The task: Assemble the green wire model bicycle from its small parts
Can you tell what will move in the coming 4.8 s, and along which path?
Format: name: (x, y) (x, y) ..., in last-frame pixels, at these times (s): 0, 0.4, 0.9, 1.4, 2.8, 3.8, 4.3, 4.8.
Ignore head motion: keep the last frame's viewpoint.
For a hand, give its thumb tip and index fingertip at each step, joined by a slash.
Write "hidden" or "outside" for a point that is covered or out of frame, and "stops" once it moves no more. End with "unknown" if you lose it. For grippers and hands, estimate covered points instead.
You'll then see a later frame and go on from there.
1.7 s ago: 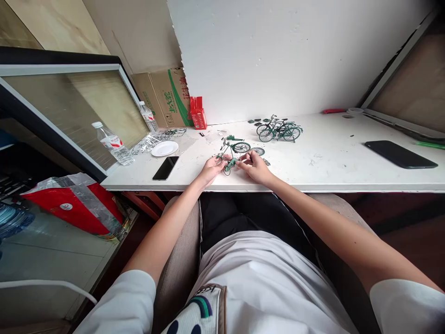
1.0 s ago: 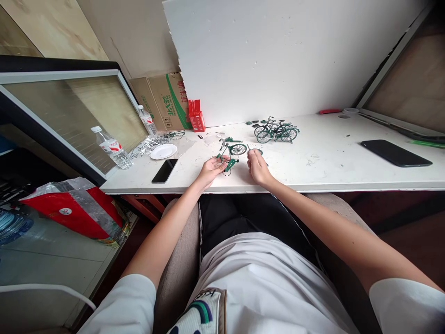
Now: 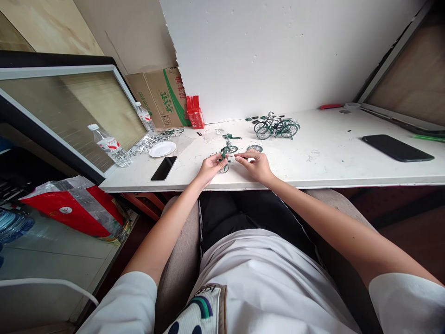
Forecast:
right hand: (235, 158)/(234, 157) (235, 158)/(234, 156) (235, 157)/(234, 157) (236, 156)/(235, 156) (238, 153)/(238, 163) (236, 157)/(240, 161) (237, 155)/(241, 165) (237, 156)/(241, 165)

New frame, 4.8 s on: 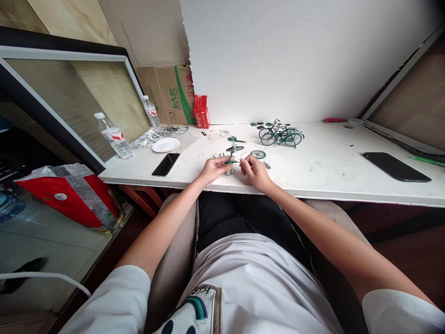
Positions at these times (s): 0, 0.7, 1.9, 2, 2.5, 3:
small black screwdriver: (241, 162) (240, 162) (239, 162) (239, 161) (277, 139) (314, 118)
right hand: (242, 159)/(244, 168) (243, 159)/(243, 169) (239, 161)/(238, 165) (239, 162)/(238, 165) (242, 158)/(243, 164) (282, 137)/(300, 123)

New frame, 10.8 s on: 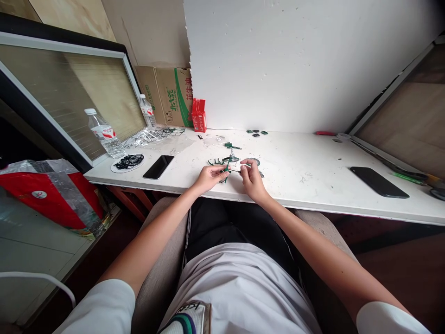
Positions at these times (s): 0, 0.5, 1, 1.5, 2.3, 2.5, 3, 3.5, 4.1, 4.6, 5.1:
partly assembled green model bicycle: (227, 166) (227, 167) (227, 165) (227, 166) (227, 165) (226, 165) (224, 160) (220, 160) (216, 157) (215, 157) (211, 155)
small black screwdriver: (237, 171) (237, 170) (238, 170) (238, 171) (241, 169) (243, 168) (270, 156) (275, 166) hidden hidden (276, 167)
left hand: (231, 174)/(230, 167) (231, 174)/(231, 167) (231, 174)/(230, 167) (232, 175)/(231, 168) (230, 174)/(230, 167) (229, 173)/(229, 166) (228, 171)/(226, 164) (225, 169)/(223, 163) (220, 165)/(219, 160) (219, 164)/(218, 160) (215, 162)/(214, 157)
right hand: (243, 166)/(240, 165) (244, 166)/(240, 164) (242, 167)/(239, 164) (242, 167)/(239, 166) (243, 166)/(240, 166) (245, 164)/(242, 165) (273, 153)/(271, 156) (277, 167)/(276, 167) (256, 160)/(254, 164) (256, 158)/(256, 165) (244, 163)/(242, 166)

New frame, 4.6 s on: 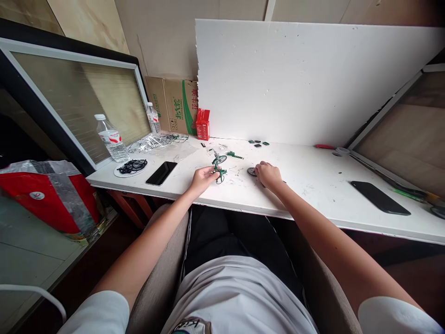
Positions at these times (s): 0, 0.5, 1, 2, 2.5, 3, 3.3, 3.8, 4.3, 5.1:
partly assembled green model bicycle: (218, 166) (214, 163) (210, 163) (210, 163) (211, 164) (211, 165) (211, 165) (208, 162) (209, 162) (213, 164)
curved green mudguard: hidden (223, 171) (223, 171) (223, 171) (228, 171) (231, 171) (230, 172) (227, 181) stops
small silver wire bicycle part: (263, 184) (263, 184) (263, 184) (263, 184) (263, 184) (263, 184) (263, 184) (263, 184) (263, 184) (234, 172)
left hand: (222, 173)/(220, 169) (218, 171)/(216, 166) (215, 170)/(213, 165) (215, 169)/(212, 165) (215, 169)/(213, 167) (216, 170)/(213, 167) (216, 170)/(213, 166) (213, 169)/(210, 165) (214, 169)/(210, 164) (220, 172)/(216, 167)
right hand: (258, 169)/(258, 175) (245, 173)/(244, 175) (232, 170)/(226, 168) (227, 171)/(224, 173) (234, 172)/(230, 171) (234, 173)/(233, 170) (232, 175)/(232, 172) (230, 180)/(228, 180) (261, 183)/(266, 181) (236, 173)/(235, 173)

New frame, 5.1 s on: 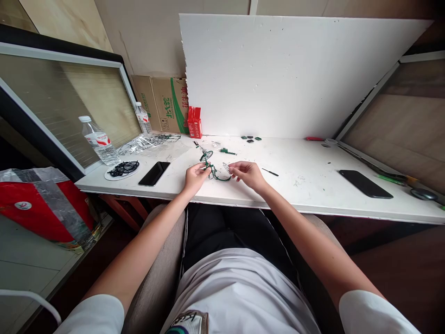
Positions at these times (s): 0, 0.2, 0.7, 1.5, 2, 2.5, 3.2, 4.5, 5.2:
partly assembled green model bicycle: (207, 161) (208, 164) (211, 165) (212, 166) (211, 168) (215, 167) (217, 170) (212, 169) (209, 166)
small silver wire bicycle part: (226, 167) (217, 175) (218, 175) (218, 176) (218, 177) (218, 177) (217, 178) (220, 179) (216, 177)
left hand: (213, 168)/(210, 164) (214, 169)/(210, 164) (218, 173)/(214, 166) (218, 175)/(215, 168) (214, 177)/(215, 170) (214, 177)/(217, 172) (215, 173)/(216, 170) (218, 175)/(214, 173) (216, 170)/(213, 169)
right hand: (228, 168)/(228, 169) (219, 175)/(218, 175) (219, 175)/(219, 176) (220, 175)/(218, 175) (219, 175)/(218, 176) (220, 176)/(219, 176) (219, 176)/(220, 177) (222, 171)/(221, 175) (229, 166)/(227, 168)

